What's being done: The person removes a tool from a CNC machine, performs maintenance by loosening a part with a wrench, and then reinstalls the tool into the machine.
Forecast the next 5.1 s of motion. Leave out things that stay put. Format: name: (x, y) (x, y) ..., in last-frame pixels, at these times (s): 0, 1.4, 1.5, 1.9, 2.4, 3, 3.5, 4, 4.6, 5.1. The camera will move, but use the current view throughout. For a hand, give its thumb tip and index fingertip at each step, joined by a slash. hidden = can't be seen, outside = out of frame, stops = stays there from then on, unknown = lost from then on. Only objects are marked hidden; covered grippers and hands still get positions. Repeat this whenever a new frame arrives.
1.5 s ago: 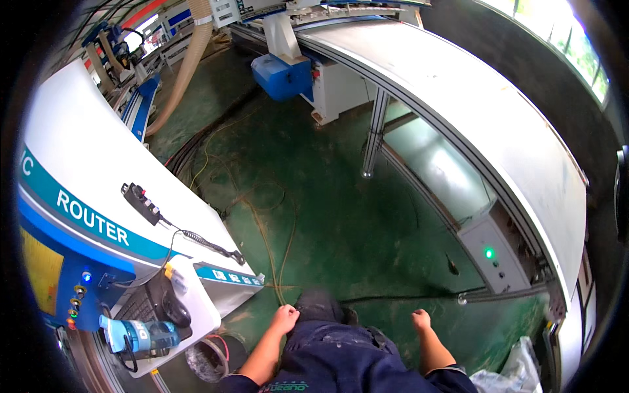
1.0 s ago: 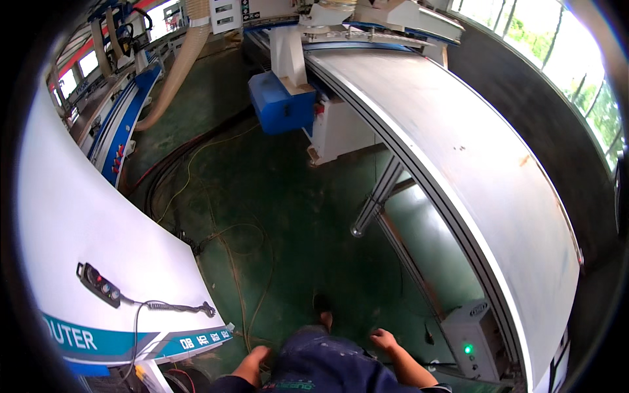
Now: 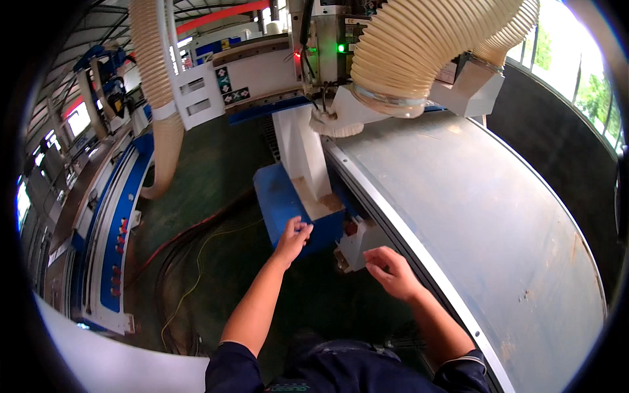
metal tool holder with router bit: hidden hidden hidden hidden (337, 167) (320, 197) (306, 193) (289, 189) (261, 177) (241, 192)
left hand: (310, 226)/(302, 219) (349, 150)/(351, 139) (352, 147)/(354, 134) (362, 151)/(363, 136) (344, 173)/(343, 169) (325, 194)/(328, 198) (306, 183)/(316, 189) (288, 181)/(306, 187) (253, 170)/(282, 171) (227, 186)/(261, 178)
right hand: (370, 267)/(368, 256) (337, 64)/(338, 56) (339, 53)/(339, 45) (359, 44)/(357, 36) (357, 46)/(355, 38) (326, 85)/(320, 74) (336, 180)/(337, 170) (317, 216)/(319, 210) (293, 222)/(296, 218) (279, 229)/(281, 223)

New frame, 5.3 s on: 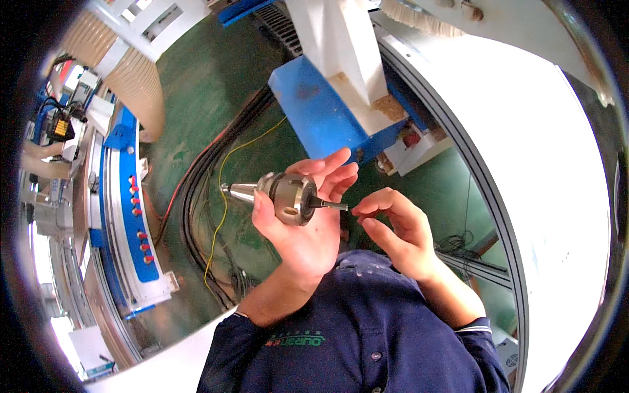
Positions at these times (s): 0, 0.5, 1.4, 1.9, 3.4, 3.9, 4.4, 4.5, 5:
metal tool holder with router bit: (287, 197) (294, 258) (246, 226) (180, 220) (218, 198) (227, 178) (246, 141) (241, 132) (194, 136)
left hand: (243, 196)/(317, 159) (253, 238)/(318, 253) (217, 218)/(260, 248) (159, 223)/(199, 246) (223, 204)/(213, 191) (231, 187)/(223, 178) (223, 147)/(215, 140) (220, 142)/(217, 141) (191, 128)/(200, 131)
right hand: (365, 223)/(363, 209) (370, 281)/(367, 268) (344, 262)/(334, 252) (266, 234)/(250, 220) (208, 191)/(203, 168) (226, 171)/(236, 169) (251, 135)/(256, 137) (247, 125)/(251, 127) (194, 134)/(196, 133)

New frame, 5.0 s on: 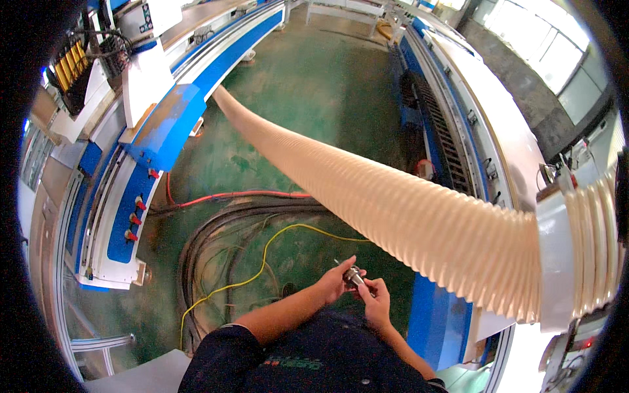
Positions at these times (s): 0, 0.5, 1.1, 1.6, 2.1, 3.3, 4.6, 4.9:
metal tool holder with router bit: (353, 276) (326, 247) (216, 241) (190, 205) (200, 225) (253, 103) (434, 178) (437, 181)
red-handled wrench: hidden hidden (474, 213) (474, 213) (474, 213) (474, 213) (474, 213) (519, 225)
long beige corrugated dust hose: (378, 201) (378, 201) (301, 141) (271, 138) (303, 177) (515, 205) stops
left hand: (351, 257)/(359, 271) (324, 241)/(334, 250) (205, 233)/(210, 237) (189, 194)/(188, 200) (207, 224)/(202, 228) (259, 103)/(258, 101) (443, 183)/(438, 186) (448, 185)/(443, 186)
right hand: (363, 285)/(365, 284) (337, 257)/(339, 256) (305, 185)/(312, 161) (292, 152)/(298, 143) (301, 162)/(310, 167) (291, 168)/(290, 176) (427, 229)/(427, 237) (497, 247)/(505, 264)

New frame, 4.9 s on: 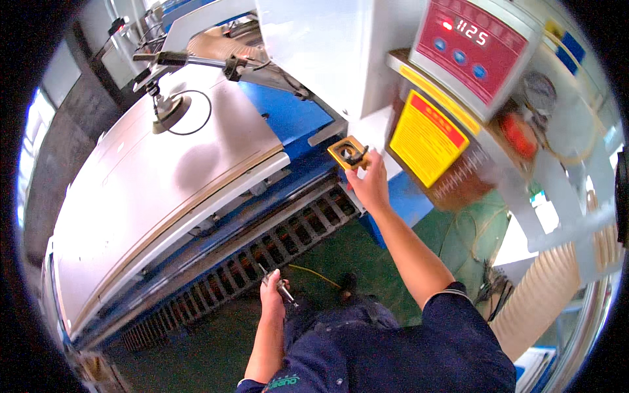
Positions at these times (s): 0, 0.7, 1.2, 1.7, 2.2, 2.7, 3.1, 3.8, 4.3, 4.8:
metal tool holder with router bit: (280, 288) (278, 194) (322, 117) hidden hidden hidden hidden hidden hidden (334, 127)
red-handled wrench: (356, 165) (288, 108) (330, 186) (352, 188) (351, 184) (350, 181) (356, 180) (354, 180) (353, 179) (327, 174)
left hand: (276, 270)/(277, 275) (290, 194)/(290, 197) (346, 143)/(335, 128) (354, 153)/(354, 142) (346, 160)/(350, 148) (351, 158)/(349, 144) (341, 157)/(346, 142) (343, 160)/(349, 146) (339, 166)/(339, 146) (328, 207)/(327, 209)
right hand: (348, 173)/(368, 153) (300, 153)/(319, 118) (320, 230)/(345, 191) (333, 229)/(363, 193) unknown

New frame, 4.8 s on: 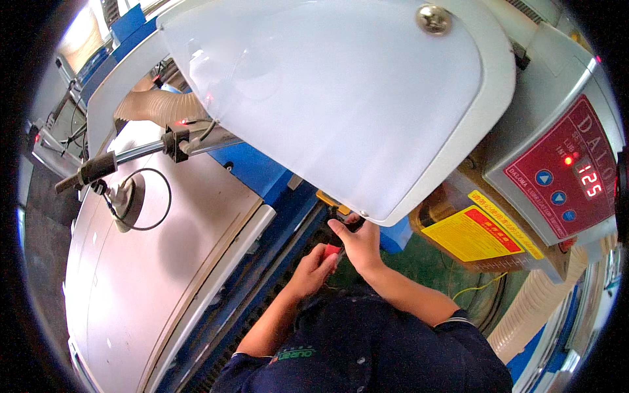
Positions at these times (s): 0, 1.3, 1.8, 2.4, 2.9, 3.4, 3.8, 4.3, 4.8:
red-handled wrench: (335, 246) (292, 183) (295, 190) (283, 190) (283, 192) (287, 194) (290, 193) (293, 197) (318, 216)
left hand: (336, 256)/(334, 256) (285, 191)/(288, 175) (294, 199)/(291, 189) (271, 191)/(270, 192) (270, 188)/(270, 191) (275, 194)/(274, 196) (274, 189)/(273, 194) (280, 197)/(278, 198) (297, 226)/(293, 230)
right hand: (331, 223)/(353, 208) (341, 238)/(351, 221) (316, 229)/(319, 205) (282, 194)/(282, 185) (283, 187)/(283, 183) (284, 193)/(286, 188) (286, 186)/(287, 186) (289, 193)/(290, 191) (295, 217)/(299, 219)

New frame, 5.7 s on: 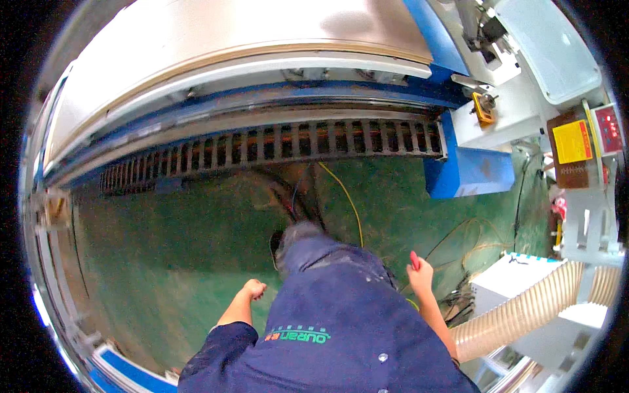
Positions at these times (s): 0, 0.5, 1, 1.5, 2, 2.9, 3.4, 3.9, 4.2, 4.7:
red-handled wrench: (415, 261) (420, 236) (457, 242) (438, 260) (431, 250) (427, 243) (425, 244) (482, 200) (501, 181) (463, 102)
left hand: (266, 283)/(263, 290) (349, 156)/(345, 157) (476, 104)/(475, 81) (487, 111)/(484, 97) (483, 110)/(484, 94) (484, 110)/(484, 97) (478, 108)/(484, 97) (479, 109)/(484, 91) (465, 117)/(458, 126) (472, 101)/(467, 109)
right hand: (410, 263)/(414, 264) (415, 230)/(416, 241) (453, 234)/(454, 245) (435, 253)/(431, 263) (429, 242)/(425, 252) (426, 235)/(420, 244) (425, 235)/(418, 244) (483, 185)/(479, 188) (496, 168)/(493, 161) (458, 133)/(467, 115)

